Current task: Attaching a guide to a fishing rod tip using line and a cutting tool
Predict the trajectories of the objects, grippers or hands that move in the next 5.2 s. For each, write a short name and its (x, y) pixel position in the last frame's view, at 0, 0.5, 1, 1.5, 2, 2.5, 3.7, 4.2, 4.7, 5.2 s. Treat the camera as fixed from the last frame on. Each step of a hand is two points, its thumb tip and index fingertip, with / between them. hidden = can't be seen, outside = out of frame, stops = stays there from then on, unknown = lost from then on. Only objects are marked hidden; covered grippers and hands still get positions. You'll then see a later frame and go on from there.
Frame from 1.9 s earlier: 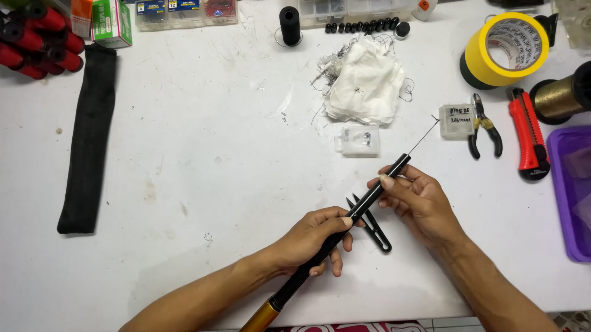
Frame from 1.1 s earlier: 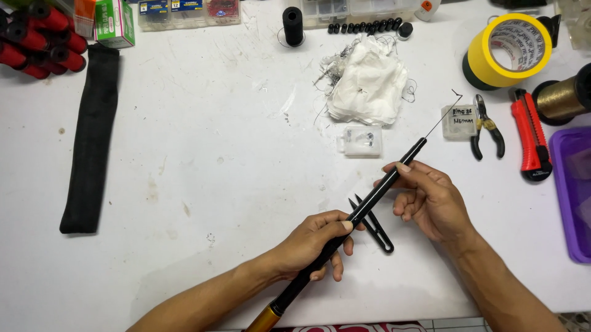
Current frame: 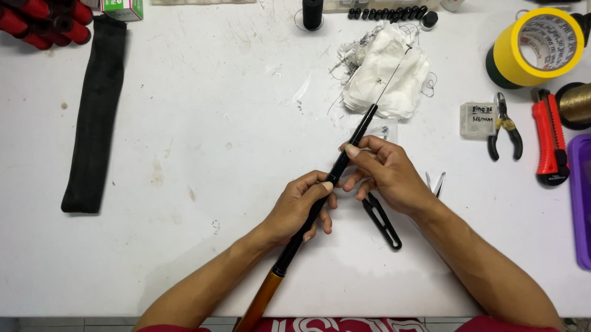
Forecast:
left hand: (329, 184)/(342, 186) (330, 171)/(340, 181) (310, 162)/(330, 184) (311, 168)/(326, 181) (288, 285)/(272, 240) (286, 283)/(280, 246) (320, 242)/(313, 211) (321, 235)/(318, 202) (322, 234)/(318, 200) (320, 229)/(317, 193)
right hand: (350, 150)/(343, 155) (351, 141)/(346, 147) (341, 155)/(339, 160) (340, 154)/(337, 157) (346, 149)/(348, 159) (352, 143)/(362, 155) (361, 154)/(351, 155) (359, 156)/(348, 157) (349, 164)/(339, 165) (338, 175)/(326, 174)

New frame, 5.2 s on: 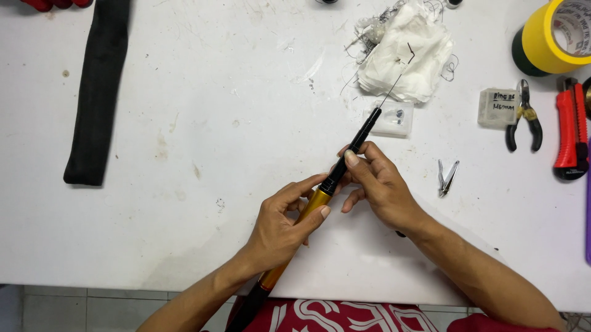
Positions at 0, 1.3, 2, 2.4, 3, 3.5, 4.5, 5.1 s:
black and gold telescopic fishing rod: (320, 196) (319, 195) (309, 193) (286, 181) (271, 170) stops
silver nail clipper: (446, 180) (446, 180) (446, 180) (446, 180) (439, 165) (337, 80) (323, 76) (323, 75)
left hand: (328, 209)/(326, 173) (330, 207)/(317, 168) (324, 148)/(331, 160) (292, 138)/(300, 152) (275, 128)/(283, 140) (274, 128)/(284, 138) stops
right hand: (349, 155)/(336, 155) (346, 145)/(350, 159) (337, 136)/(329, 138) (436, 150)/(451, 137) (445, 149)/(448, 161) (340, 91)/(353, 56) (322, 84)/(336, 73) (321, 81)/(336, 71)

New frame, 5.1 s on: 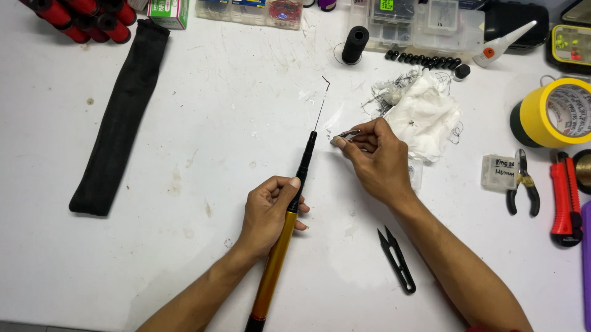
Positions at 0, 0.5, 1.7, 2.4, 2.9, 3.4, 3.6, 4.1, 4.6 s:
black and gold telescopic fishing rod: (290, 219) (290, 219) (332, 234) (328, 235) (328, 236) (328, 236) (329, 237) (333, 240) (334, 240)
silver nail clipper: (346, 136) (346, 137) (447, 179) (443, 178) (442, 178) (443, 178) (444, 183) (406, 207) (402, 208)
left hand: (297, 180)/(304, 189) (297, 181)/(304, 190) (351, 198)/(353, 196) (346, 200)/(351, 196) (346, 200)/(350, 197) (346, 201)/(350, 198) (347, 203)/(352, 199) (356, 208)/(353, 204) (358, 210)/(356, 204)
right hand: (342, 140)/(356, 131) (341, 140)/(355, 133) (435, 181)/(452, 180) (431, 182)/(449, 180) (431, 181)/(447, 179) (431, 182)/(448, 179) (429, 190)/(451, 187) (398, 220)/(420, 217) (394, 222)/(417, 218)

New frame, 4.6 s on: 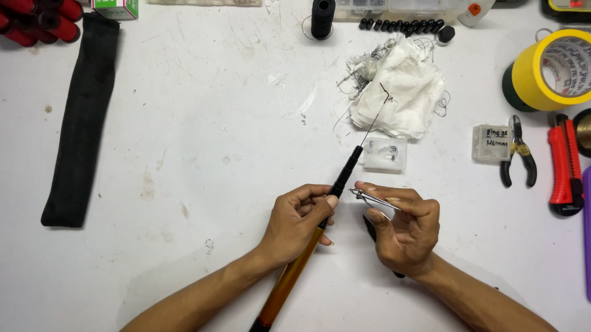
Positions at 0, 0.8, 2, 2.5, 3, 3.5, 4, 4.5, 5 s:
right hand: (373, 211)/(396, 207) (363, 216)/(383, 209) stops

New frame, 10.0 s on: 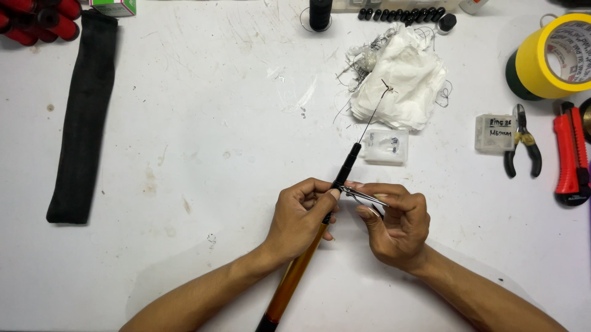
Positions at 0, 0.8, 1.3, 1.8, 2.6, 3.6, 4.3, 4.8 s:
black and gold telescopic fishing rod: (318, 231) (318, 230) (318, 230) (318, 230) (317, 231) (313, 226) (302, 232) (302, 272)
silver nail clipper: (363, 196) (363, 197) (363, 196) (363, 197) (368, 197) (390, 187) (429, 192) (424, 199)
left hand: (339, 195)/(343, 197) (338, 194)/(342, 196) (339, 193)/(343, 195) (338, 194)/(342, 195) (336, 193)/(342, 195) (329, 187)/(335, 190) (326, 190)/(337, 198) (341, 227)/(356, 238)
right hand: (361, 208)/(379, 201) (360, 208)/(380, 201) (358, 209)/(379, 202) (357, 208)/(379, 199) (360, 211)/(386, 199) (387, 201)/(412, 182) (426, 181)/(437, 197) (422, 189)/(434, 201)

